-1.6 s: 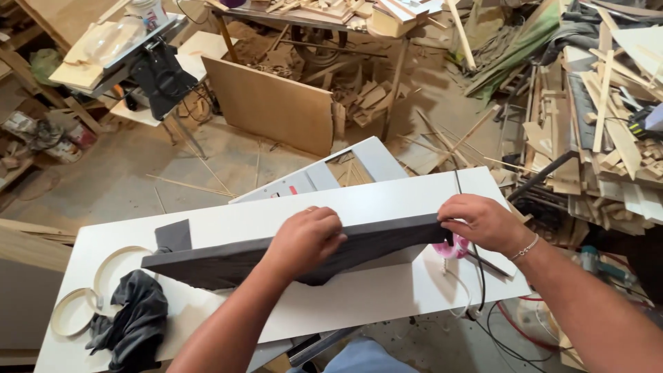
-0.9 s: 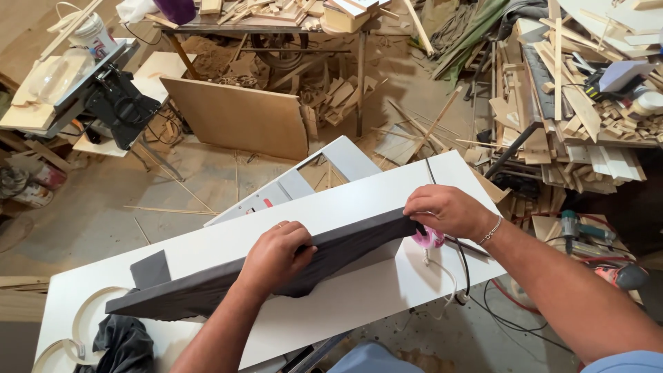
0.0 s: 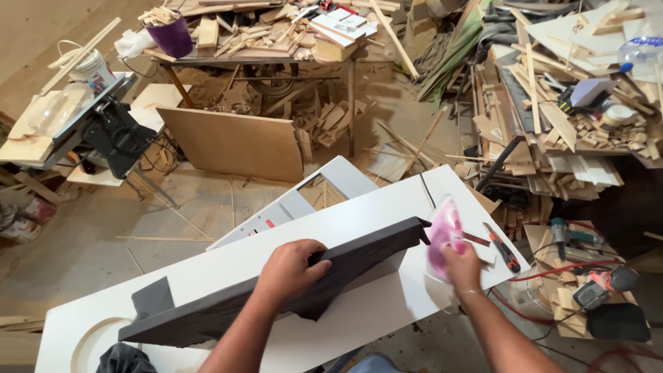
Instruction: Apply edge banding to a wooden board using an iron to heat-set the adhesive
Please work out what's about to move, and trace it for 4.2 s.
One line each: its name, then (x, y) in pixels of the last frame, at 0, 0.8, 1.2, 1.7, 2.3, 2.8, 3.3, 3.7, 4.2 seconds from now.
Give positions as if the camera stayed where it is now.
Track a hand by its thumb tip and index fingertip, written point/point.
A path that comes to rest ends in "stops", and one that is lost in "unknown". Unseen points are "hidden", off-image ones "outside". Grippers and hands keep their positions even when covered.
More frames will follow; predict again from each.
pink clothes iron: (445, 238) (385, 239) (376, 240) (378, 238) (376, 235) (377, 241) (378, 245) stops
left hand: (325, 263)/(324, 251) (320, 270)/(319, 258) (319, 271)/(319, 258) (321, 269)/(318, 259) (321, 268)/(317, 258) (321, 271)/(316, 262) (307, 278)/(303, 257) (273, 292)/(270, 277) (273, 289)/(271, 276)
right hand: (437, 249)/(444, 251) (377, 228)/(396, 208) (369, 217)/(402, 207) (368, 211)/(404, 208) (363, 205)/(399, 203) (364, 206)/(401, 203) (366, 211)/(401, 208) stops

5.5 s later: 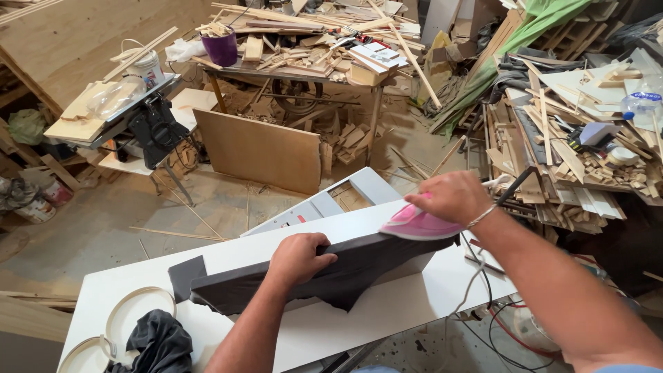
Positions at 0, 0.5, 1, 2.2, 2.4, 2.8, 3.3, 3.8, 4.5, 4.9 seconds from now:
pink clothes iron: (422, 221) (440, 215) stops
right hand: (405, 199)/(432, 204) (427, 188)/(454, 196) stops

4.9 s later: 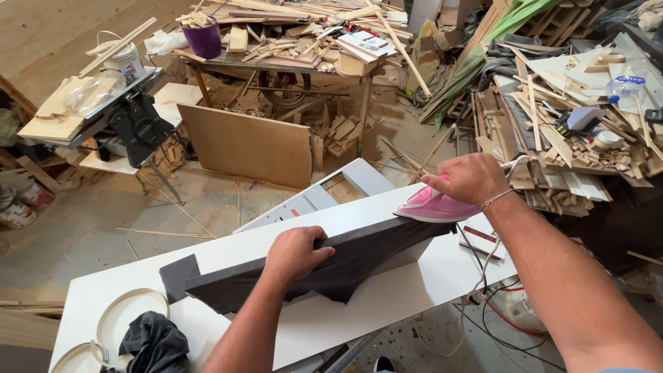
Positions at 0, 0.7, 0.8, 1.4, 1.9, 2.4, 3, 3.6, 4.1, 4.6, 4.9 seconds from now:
pink clothes iron: (435, 204) (434, 204) (434, 204) (434, 205) (373, 224) (410, 215) (437, 209) (365, 231) (366, 230) (364, 231) (347, 236)
left hand: (328, 251)/(322, 241) (327, 250)/(322, 241) (328, 250)/(322, 241) (328, 251)/(321, 242) (328, 251)/(323, 238) (328, 253)/(322, 242) (328, 253)/(322, 244) (324, 254)/(318, 243) (284, 264)/(282, 251) (282, 267)/(272, 258) (282, 272)/(270, 263)
right hand: (423, 176)/(451, 184) (422, 177)/(450, 182) (423, 176)/(450, 181) (420, 177)/(447, 184) (357, 200)/(386, 199) (395, 194)/(420, 195) (423, 182)/(450, 190) (347, 207)/(378, 205) (347, 205)/(378, 206) (346, 206)/(376, 206) (326, 212)/(356, 210)

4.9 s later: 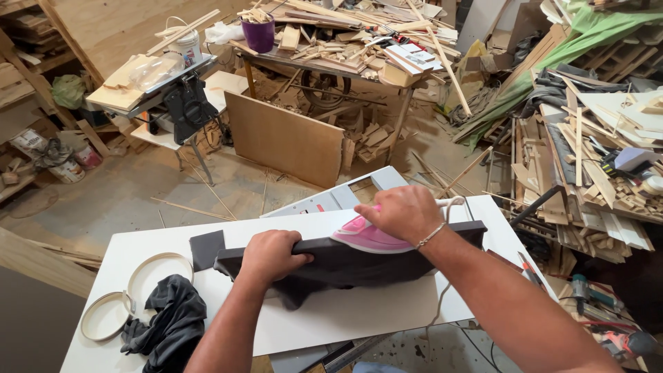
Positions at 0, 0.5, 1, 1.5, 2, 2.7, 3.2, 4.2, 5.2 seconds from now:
pink clothes iron: (373, 234) (346, 238) stops
right hand: (357, 208)/(385, 212) (327, 208)/(358, 212) stops

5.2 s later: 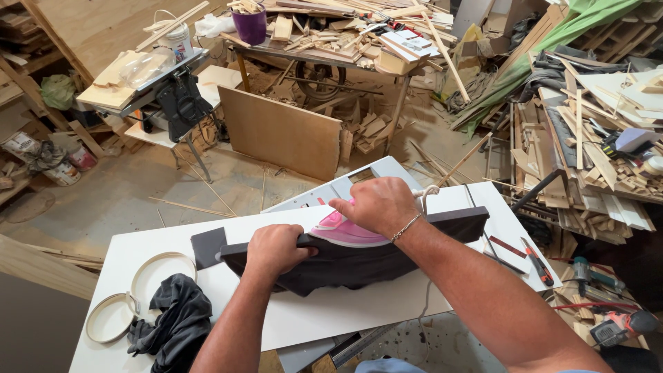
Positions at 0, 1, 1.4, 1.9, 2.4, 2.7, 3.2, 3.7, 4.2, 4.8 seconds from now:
pink clothes iron: (349, 229) (349, 230) (349, 229) (351, 229) (406, 220) (448, 213) (483, 205) (418, 215) (343, 226) (323, 231)
left hand: (306, 251)/(297, 245) (305, 252)/(297, 245) (305, 252)/(297, 245) (306, 252)/(298, 243) (307, 251)/(299, 239) (306, 252)/(299, 238) (309, 251)/(296, 241) (307, 249)/(297, 239) (295, 246)/(290, 234) (254, 253)/(250, 244)
right hand: (330, 201)/(362, 204) (330, 203)/(362, 205) (330, 203)/(361, 204) (332, 202)/(361, 204) (391, 195)/(416, 198) (435, 189)/(459, 193) (471, 178)/(497, 190) (402, 192)/(427, 193) (327, 217)/(352, 202) (304, 225)/(329, 207)

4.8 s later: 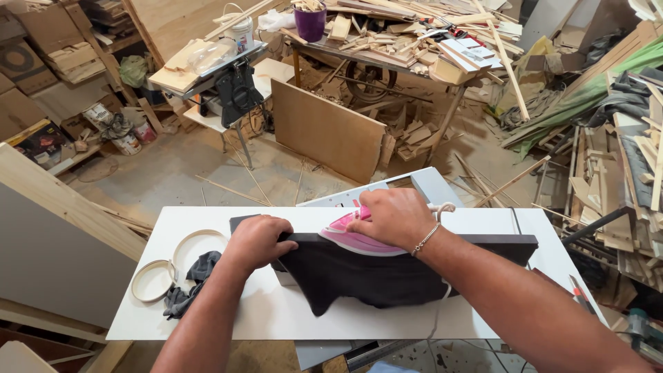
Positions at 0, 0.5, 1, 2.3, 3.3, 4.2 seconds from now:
pink clothes iron: (363, 235) (340, 236) (325, 237) (317, 229) stops
left hand: (292, 245)/(288, 236) (283, 244)/(277, 234) (275, 242)/(270, 233) (267, 253)/(275, 243) (266, 248)/(276, 236) (266, 247)/(277, 243)
right hand: (345, 226)/(371, 212) (321, 225)/(350, 212) (304, 227)/(334, 212) (296, 219)/(326, 204) stops

